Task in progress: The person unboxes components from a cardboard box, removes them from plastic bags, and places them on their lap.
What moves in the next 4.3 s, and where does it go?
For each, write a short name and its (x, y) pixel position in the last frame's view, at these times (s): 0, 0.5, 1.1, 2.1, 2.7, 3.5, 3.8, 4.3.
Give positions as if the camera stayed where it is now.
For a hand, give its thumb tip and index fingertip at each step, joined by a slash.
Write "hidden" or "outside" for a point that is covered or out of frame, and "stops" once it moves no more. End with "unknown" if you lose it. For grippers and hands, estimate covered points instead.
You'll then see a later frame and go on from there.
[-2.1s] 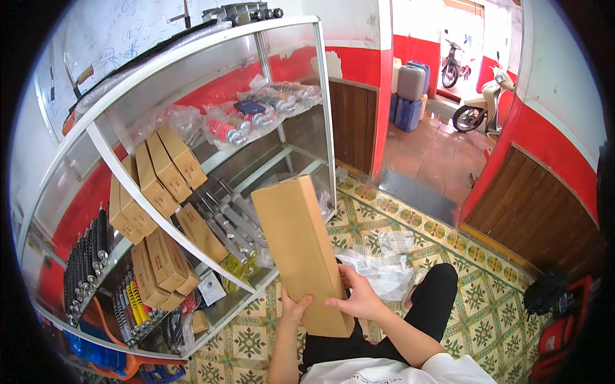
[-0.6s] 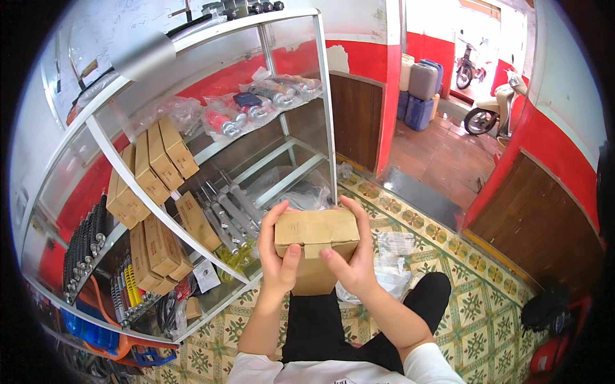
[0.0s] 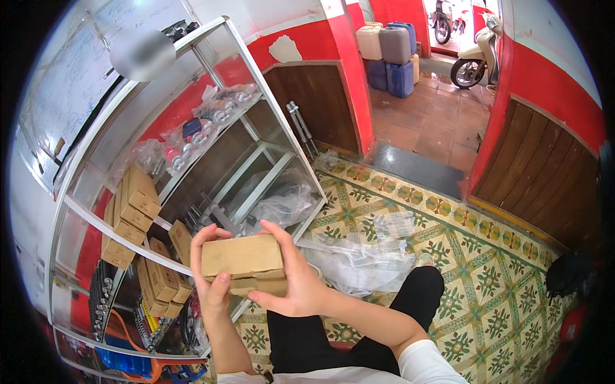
long brown cardboard box: (244, 266) (240, 271) (191, 269) (182, 292) (189, 293) (189, 273) (207, 276) (209, 272)
left hand: (228, 274)/(212, 225) (222, 275)/(212, 249) (160, 250)/(179, 231) (155, 308)/(173, 300) (183, 299)/(161, 267) (216, 309)/(179, 273) (235, 311)/(195, 271) (237, 299)/(206, 262)
right hand: (255, 293)/(267, 221) (251, 301)/(263, 226) (205, 283)/(213, 229) (202, 291)/(203, 253) (170, 336)/(146, 330) (181, 309)/(164, 285) (189, 294)/(166, 281) (207, 323)/(160, 290)

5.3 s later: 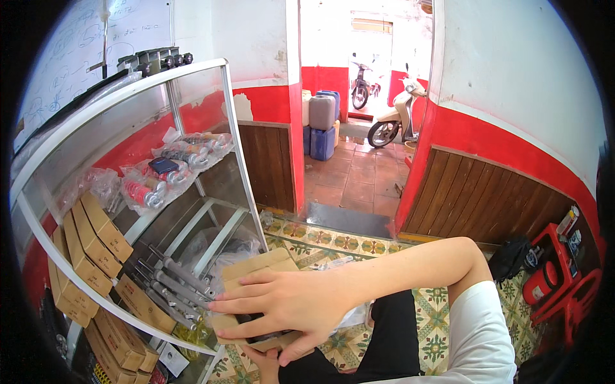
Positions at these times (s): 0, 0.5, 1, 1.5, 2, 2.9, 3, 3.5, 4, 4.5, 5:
long brown cardboard box: (259, 298) (344, 293) (408, 309) (387, 319) (387, 319) (283, 364) (285, 381) outside outside (215, 361) (204, 359)
black shock absorber in plastic bag: hidden hidden hidden hidden (415, 326) (382, 349) (388, 346) (408, 328) stops
black shock absorber in plastic bag: hidden hidden hidden hidden (413, 315) (378, 331) (385, 329) (400, 310) (401, 308) stops
left hand: (288, 339)/(248, 319) (302, 345)/(282, 322) (342, 332)/(337, 322) (373, 316)/(342, 318) (369, 317)/(340, 321) (246, 371)/(233, 370) outside outside/(287, 375) outside (236, 374)/(227, 375) (223, 369)/(204, 370)
right hand: (291, 362)/(224, 332) (361, 352)/(318, 307) (433, 301)/(429, 279) (416, 309)/(407, 306) (418, 308)/(410, 308) (423, 312)/(419, 310) (427, 310)/(424, 308) (437, 295)/(429, 296) stops

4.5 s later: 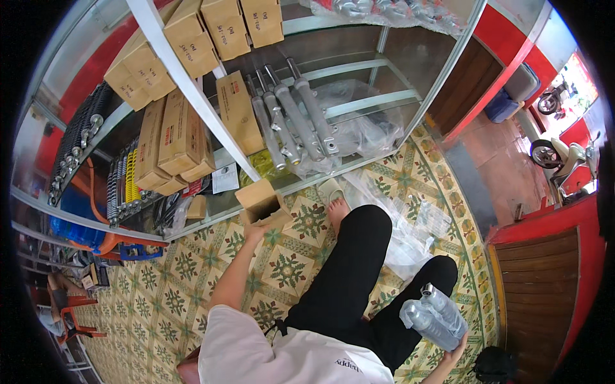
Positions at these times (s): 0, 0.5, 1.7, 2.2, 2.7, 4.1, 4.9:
long brown cardboard box: (263, 205) (254, 197) (320, 231) (320, 231) (320, 231) hidden hidden
black shock absorber in plastic bag: (430, 325) (430, 327) (438, 332) (440, 335) (437, 335) (442, 334) (431, 321)
black shock absorber in plastic bag: (444, 309) (444, 311) (439, 317) (434, 321) (431, 321) (435, 318) (444, 306)
left hand: (269, 229)/(259, 223) (262, 215)/(244, 204) (425, 335)/(450, 309) (407, 336)/(414, 310) (400, 340)/(413, 313) (403, 357)/(427, 316) (396, 349)/(423, 310)
right hand: (468, 332)/(462, 324) (469, 333)/(464, 325) (475, 313)/(473, 308) (476, 303)/(473, 293) (480, 299)/(476, 287) (443, 341)/(437, 335) (431, 317)/(429, 321)

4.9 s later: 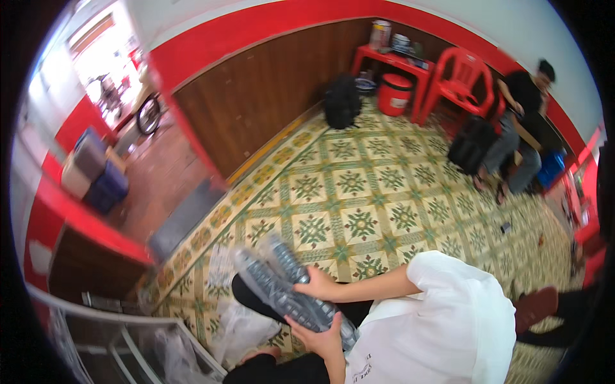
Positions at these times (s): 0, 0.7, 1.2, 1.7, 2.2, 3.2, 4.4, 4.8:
black shock absorber in plastic bag: (300, 278) (294, 278) (310, 283) (313, 277) (318, 269) (244, 271) (244, 273) (252, 283)
black shock absorber in plastic bag: (274, 291) (269, 290) (278, 294) (278, 294) (284, 295) (292, 325) (291, 330) (249, 323)
left hand: (338, 315)/(285, 318) (335, 318)/(283, 319) (338, 315)/(286, 318) (335, 314)/(284, 316) (323, 320)/(290, 310) (299, 327)/(304, 323) (297, 332)/(303, 329) (284, 335)/(286, 326)
right hand: (294, 288)/(303, 275) (292, 289)/(300, 275) (320, 312)/(317, 288) (317, 299)/(314, 283) (332, 285)/(314, 282) (242, 282)/(244, 277) (240, 284)/(247, 281) (250, 356)/(230, 341)

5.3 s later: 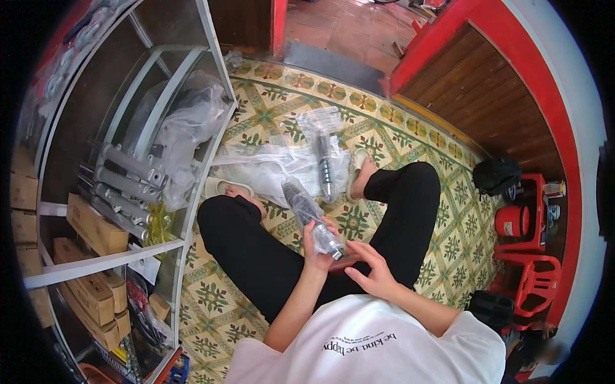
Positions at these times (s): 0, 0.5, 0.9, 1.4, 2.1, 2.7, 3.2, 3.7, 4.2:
black shock absorber in plastic bag: (309, 216) (310, 220) (314, 226) (314, 223) (316, 199) (331, 201) (308, 212) (338, 160) (322, 166)
left hand: (312, 220)/(321, 218) (314, 221)/(324, 220) (319, 223)/(328, 225) (322, 224)/(328, 228) (341, 233)/(341, 230) (329, 204)/(336, 202) (303, 201)/(317, 198) (329, 143)/(317, 131) (295, 151)/(295, 140)
right hand: (350, 268)/(349, 243) (340, 254)/(335, 237) (340, 257)/(339, 246) (338, 256)/(342, 249) (341, 236)/(335, 233) (356, 255)/(353, 230) (355, 281)/(344, 242) (340, 231)/(341, 227) (319, 209)/(325, 210)

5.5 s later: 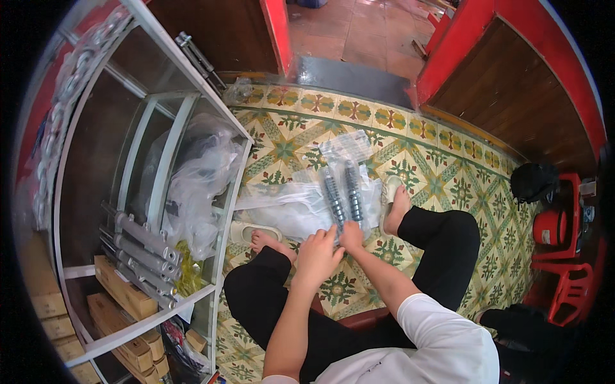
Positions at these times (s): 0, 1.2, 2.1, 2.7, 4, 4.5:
black shock absorber in plastic bag: (333, 197) (341, 196) (347, 200) stops
left hand: (341, 249)/(333, 228) (356, 267)/(356, 248) (351, 240)/(351, 238) (311, 280)/(298, 278) unknown
right hand: (344, 234)/(345, 226) (348, 234)/(350, 230) (379, 180)/(377, 173) (380, 202)/(379, 188) (378, 203)/(375, 187) (376, 203)/(372, 186)

